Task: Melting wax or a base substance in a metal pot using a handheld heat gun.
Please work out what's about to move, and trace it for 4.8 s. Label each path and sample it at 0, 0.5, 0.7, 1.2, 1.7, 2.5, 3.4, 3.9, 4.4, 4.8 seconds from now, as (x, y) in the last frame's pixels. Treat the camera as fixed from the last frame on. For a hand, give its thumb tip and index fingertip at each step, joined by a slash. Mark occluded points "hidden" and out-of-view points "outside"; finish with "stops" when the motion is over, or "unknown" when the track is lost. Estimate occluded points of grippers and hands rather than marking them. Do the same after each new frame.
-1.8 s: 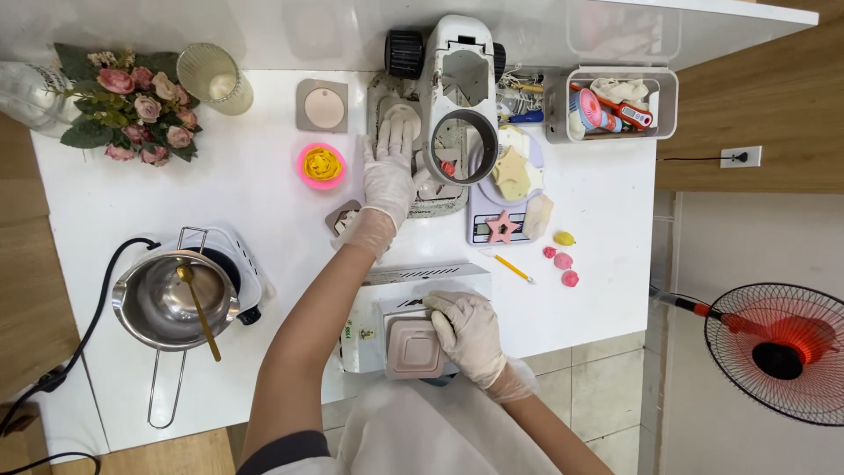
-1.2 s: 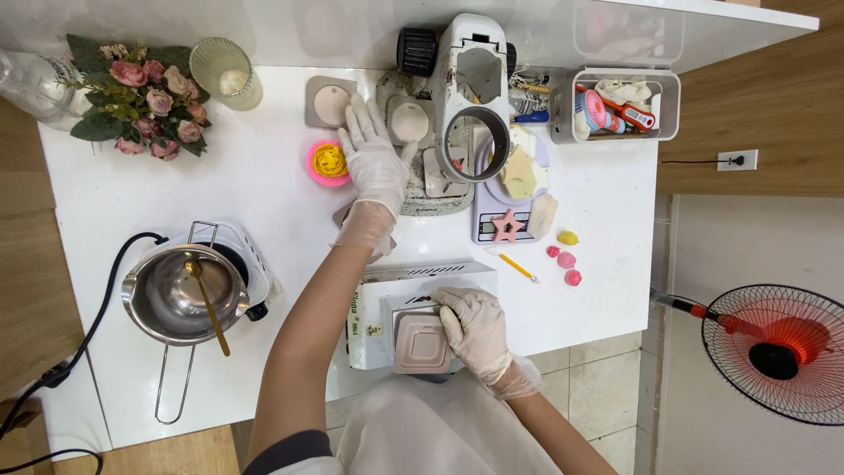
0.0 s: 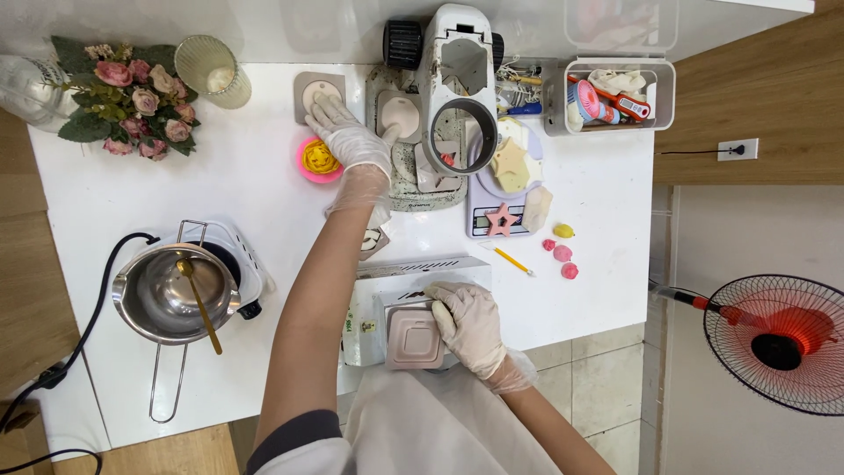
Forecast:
square taupe silicone mold: (414, 339) (414, 339) (414, 339) (414, 339) (414, 339) (414, 339) (394, 339) (388, 355) (352, 286) (276, 185)
left hand: (400, 129)/(329, 92) (436, 178)/(380, 140) (434, 211)/(385, 180) (396, 272)/(382, 255) (422, 342)/(373, 318) (452, 402)/(404, 395) (375, 394)/(343, 365) (341, 360)/(359, 330) (330, 287)/(357, 269) (244, 207)/(266, 192)
right hand: (434, 306)/(431, 290) (433, 305)/(430, 291) (432, 307)/(430, 293) (437, 302)/(435, 292) (444, 305)/(439, 292) (440, 299)/(436, 279) (391, 362)/(395, 297) (374, 379)/(396, 309) (339, 342)/(337, 249) (371, 284)/(401, 195)

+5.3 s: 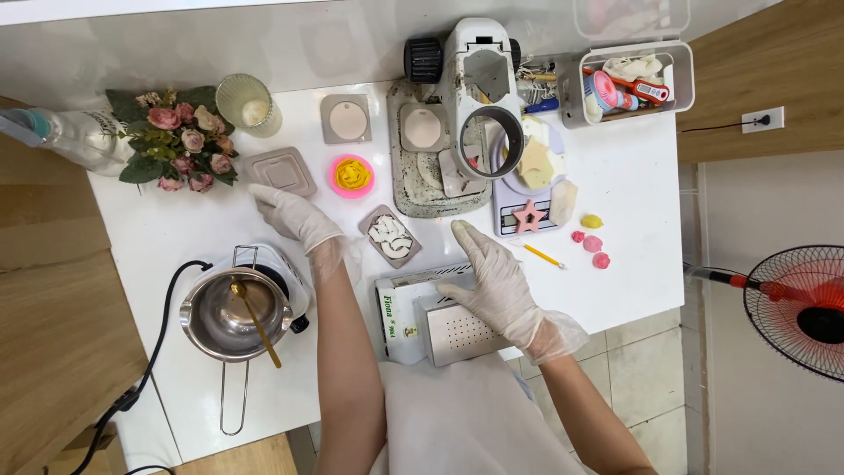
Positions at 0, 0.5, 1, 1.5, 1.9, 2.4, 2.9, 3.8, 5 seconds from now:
square taupe silicone mold: (281, 175) (315, 191) stops
steel melting pot with wire handle: (236, 314) (236, 314) (236, 314) (267, 310) (288, 329) (272, 329) (269, 317) stops
gold spoon: (256, 323) (256, 323) (256, 323) (256, 323) (305, 333) (295, 302) stops
left hand: (251, 186)/(258, 189) (369, 211)/(318, 214) (343, 360)/(287, 344) (261, 362)/(304, 357) (307, 379)/(328, 398) (303, 365)/(328, 385) (308, 367)/(323, 360) outside outside/(298, 462)
right hand: (443, 290)/(458, 222) (453, 304)/(459, 249) (449, 345)/(442, 312) (321, 368)/(338, 314) (325, 370)/(345, 372) (358, 373)/(372, 363) (410, 385)/(413, 367) outside outside

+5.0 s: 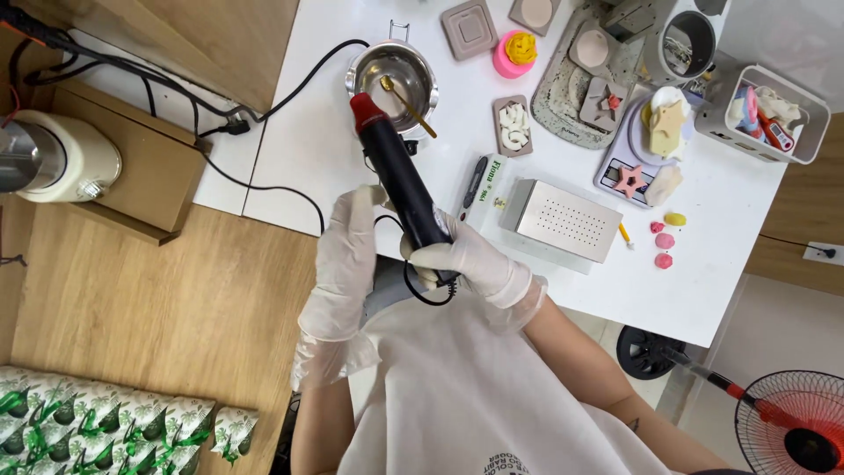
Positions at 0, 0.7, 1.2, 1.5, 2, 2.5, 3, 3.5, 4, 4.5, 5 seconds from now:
black heat gun with red nozzle: (402, 185) (438, 133) (437, 130) (431, 129) (428, 121) (432, 117) (439, 128) (431, 132) (431, 149) (452, 136) (459, 116)
left hand: (363, 197)/(374, 192) (334, 171)/(339, 168) (266, 191)/(263, 197) (339, 159)/(308, 125) (343, 157)/(324, 125) stops
right hand: (409, 266)/(394, 228) (433, 182)/(412, 160) (434, 168)/(411, 160) (431, 161)/(410, 157) (428, 151)/(406, 150) (434, 144)/(411, 150) (436, 157)/(413, 162) (428, 163)/(404, 161) (433, 181)/(408, 173) (458, 166)/(428, 165) (467, 140)/(434, 146)

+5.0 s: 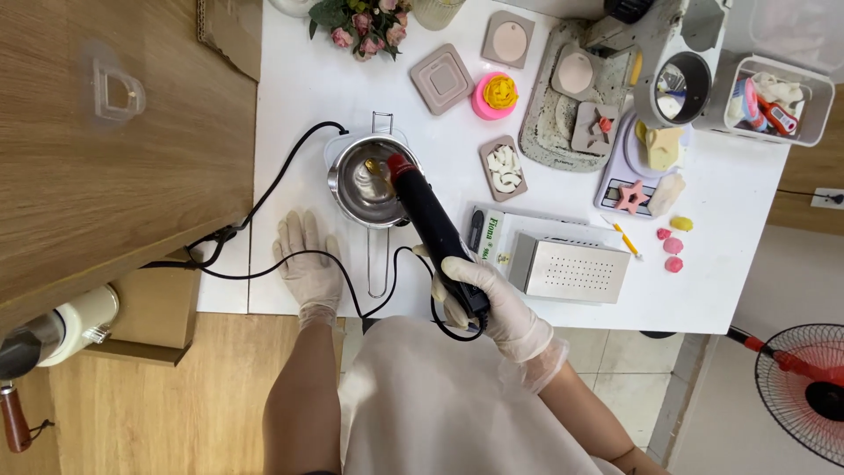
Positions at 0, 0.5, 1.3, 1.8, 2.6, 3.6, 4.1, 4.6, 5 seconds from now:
black heat gun with red nozzle: (437, 235) (438, 226) (430, 259) (441, 266) (427, 234) (424, 227) (424, 223) (415, 227) (423, 228)
left hand: (332, 237)/(307, 211) (334, 238)/(312, 211) (331, 240)/(306, 215) (328, 241)/(302, 215) (337, 255)/(312, 228) stops
right hand: (449, 261)/(417, 251) (452, 251)/(421, 247) (440, 287)/(412, 272) (453, 291)/(420, 275) (439, 250)/(413, 249) (426, 241)/(408, 241) stops

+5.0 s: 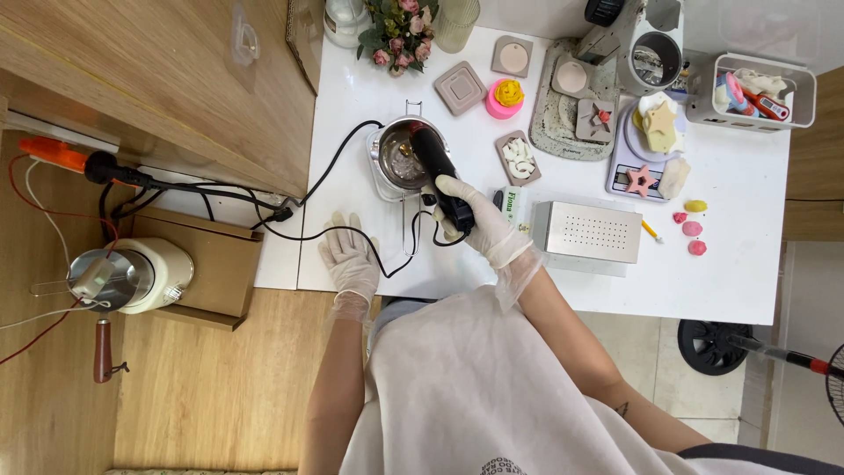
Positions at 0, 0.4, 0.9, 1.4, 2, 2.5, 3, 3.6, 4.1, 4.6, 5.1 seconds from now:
black heat gun with red nozzle: (442, 175) (433, 180) (433, 189) (456, 175) (459, 182) (457, 177) (449, 183) (451, 178) (457, 188) (452, 182) (454, 180)
left hand: (374, 242)/(351, 214) (374, 244)/(352, 217) (374, 242)/(352, 214) (366, 257)/(349, 234) (442, 232)/(399, 191) (408, 232)/(381, 196) (386, 227)/(362, 200) (386, 225)/(365, 195) (350, 193)/(344, 163) (337, 190)/(342, 161) (348, 192)/(343, 160)
right hand: (440, 180)/(426, 195) (438, 188)/(430, 203) (437, 201)/(436, 220) (461, 186)/(452, 201) (468, 182)/(447, 201) (464, 181)/(457, 200) (456, 186)/(443, 203) (456, 182)/(446, 198) (469, 189)/(456, 206) (460, 188)/(455, 207) (456, 183)/(452, 204)

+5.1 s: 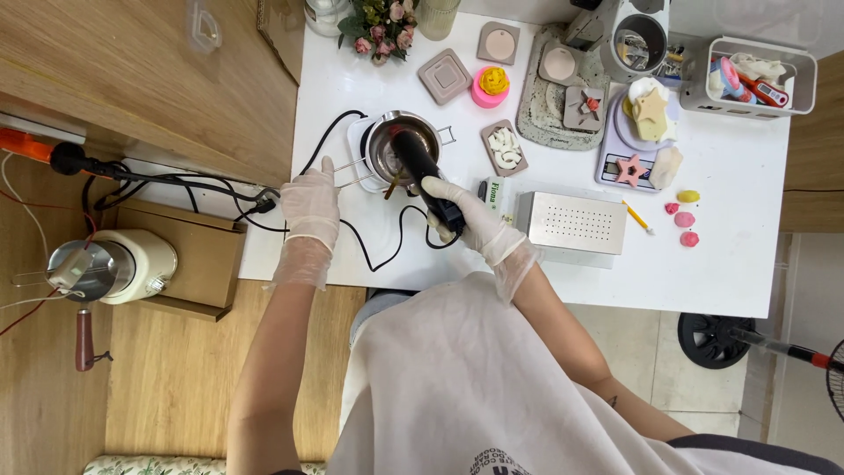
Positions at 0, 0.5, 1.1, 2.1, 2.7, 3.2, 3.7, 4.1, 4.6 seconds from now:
black heat gun with red nozzle: (425, 178) (434, 178) (424, 194) (426, 198) (434, 190) (440, 188) (435, 186) (440, 179) (437, 177)
left hand: (329, 190)/(324, 158) (330, 189)/(322, 157) (322, 182)/(319, 152) (323, 177)/(319, 140) stops
right hand: (426, 181)/(425, 202) (433, 184)/(435, 204) (429, 199)/(436, 220) (433, 209)/(440, 226) (434, 198)/(434, 216) (444, 197)/(443, 216) (443, 196)/(452, 220) (443, 194)/(449, 214) (447, 190)/(442, 206)

